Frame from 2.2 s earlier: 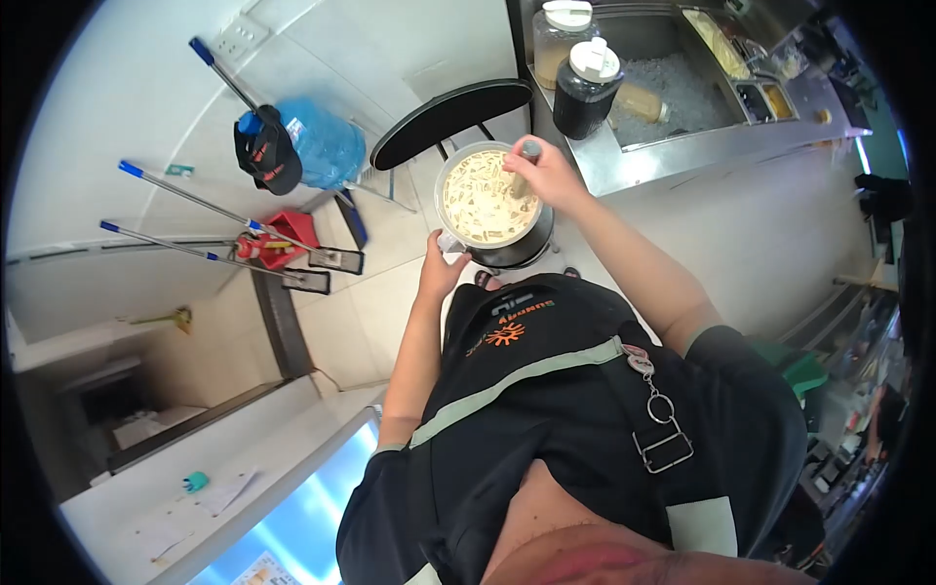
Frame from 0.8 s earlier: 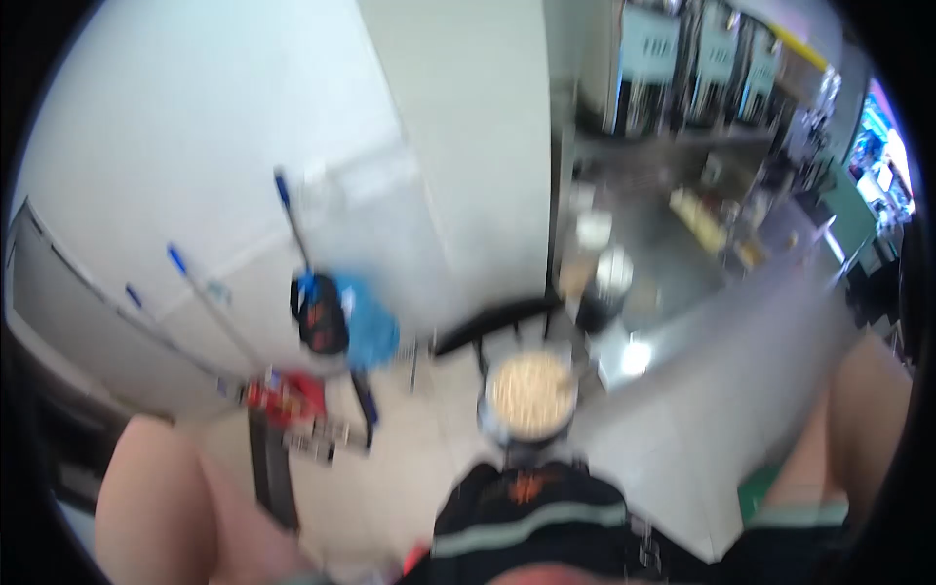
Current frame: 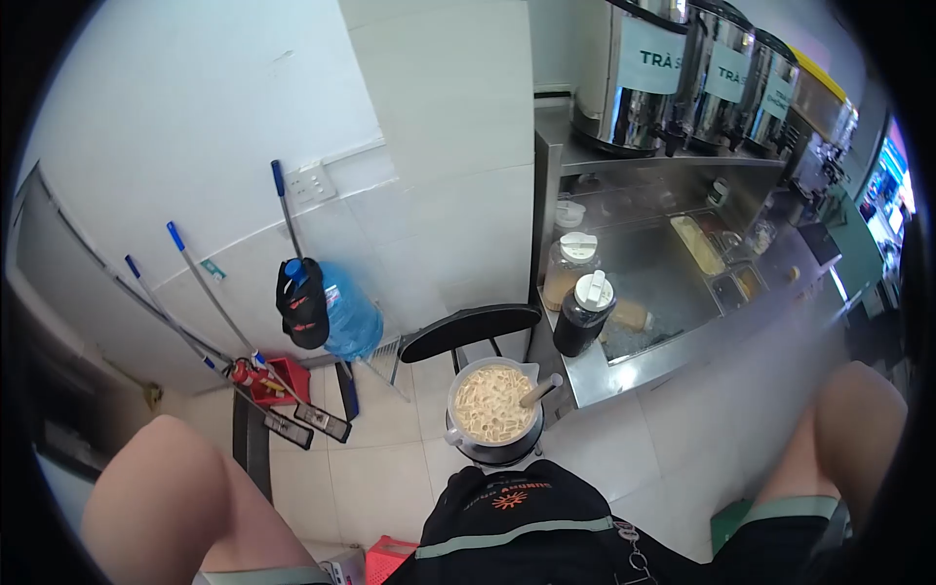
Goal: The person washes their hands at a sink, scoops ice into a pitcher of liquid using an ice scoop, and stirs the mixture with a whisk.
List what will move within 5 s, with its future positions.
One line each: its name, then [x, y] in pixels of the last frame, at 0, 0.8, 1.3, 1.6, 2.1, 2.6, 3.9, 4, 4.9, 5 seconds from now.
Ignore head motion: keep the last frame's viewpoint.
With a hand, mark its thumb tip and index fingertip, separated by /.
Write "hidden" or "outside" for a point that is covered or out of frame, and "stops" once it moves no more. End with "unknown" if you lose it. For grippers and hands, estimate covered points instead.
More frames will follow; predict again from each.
metal wire whisk: [538, 392] [538, 392] [501, 394] [481, 390] [504, 387] [499, 389] [488, 385] [481, 382] [494, 384] [495, 392]

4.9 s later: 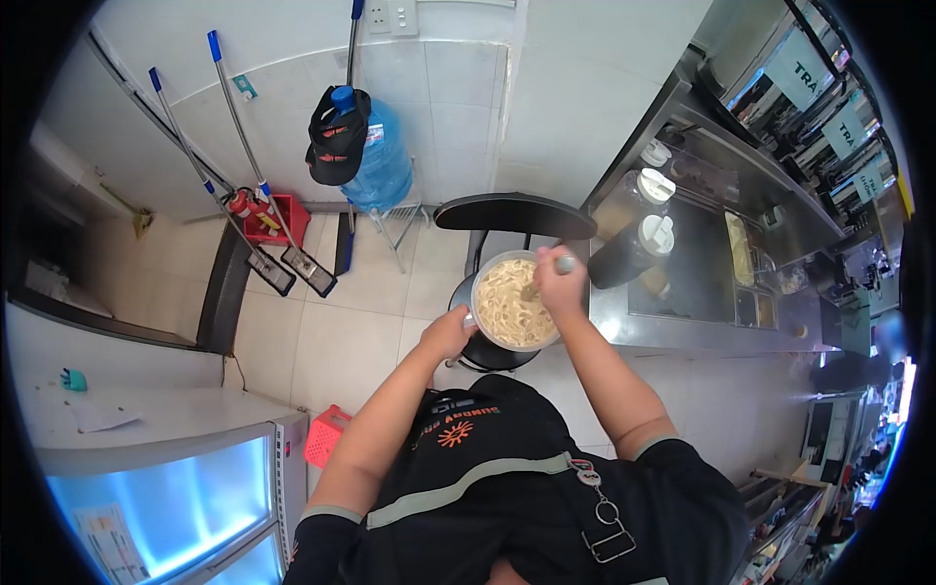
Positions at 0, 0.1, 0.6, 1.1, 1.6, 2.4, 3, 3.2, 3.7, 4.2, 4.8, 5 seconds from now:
metal wire whisk: [541, 282] [536, 292] [553, 286] [530, 318] [522, 318] [524, 319] [520, 329] [523, 322] [521, 297] [529, 285] [524, 288] [518, 289]
left hand: [476, 326]/[466, 316] [476, 324]/[467, 314] [478, 335]/[472, 331] [471, 340]/[474, 338] [467, 341]/[469, 340] stops
right hand: [537, 249]/[540, 266] [526, 261]/[533, 275] [561, 286]/[568, 275] [544, 320]/[558, 327] [532, 317]/[542, 323] [524, 328]/[533, 333] [521, 334]/[531, 339] [522, 324]/[532, 329] [535, 300]/[542, 305] [529, 294]/[537, 296] [529, 294]/[536, 298] [521, 289]/[531, 292]

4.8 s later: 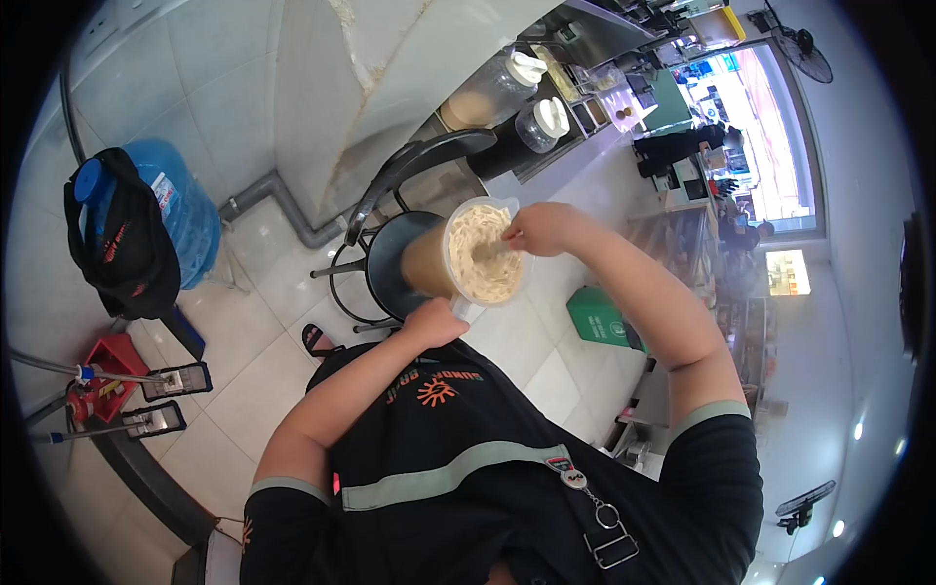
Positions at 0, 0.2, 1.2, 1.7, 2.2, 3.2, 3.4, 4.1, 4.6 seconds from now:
metal wire whisk: [500, 244] [500, 250] [514, 249] [511, 262] [503, 248] [508, 263] [506, 258] [506, 258] [510, 282]
left hand: [459, 325]/[450, 319] [460, 326]/[450, 320] [422, 253]/[415, 246] [459, 309]/[453, 303] [457, 310]/[450, 313] stops
right hand: [519, 250]/[515, 245] [513, 251]/[510, 244] [530, 256]/[525, 252] [530, 260]/[531, 257] [523, 249]/[520, 245] [524, 254]/[523, 250] [528, 253]/[527, 248] [529, 263]/[532, 260] [529, 289]/[525, 286]

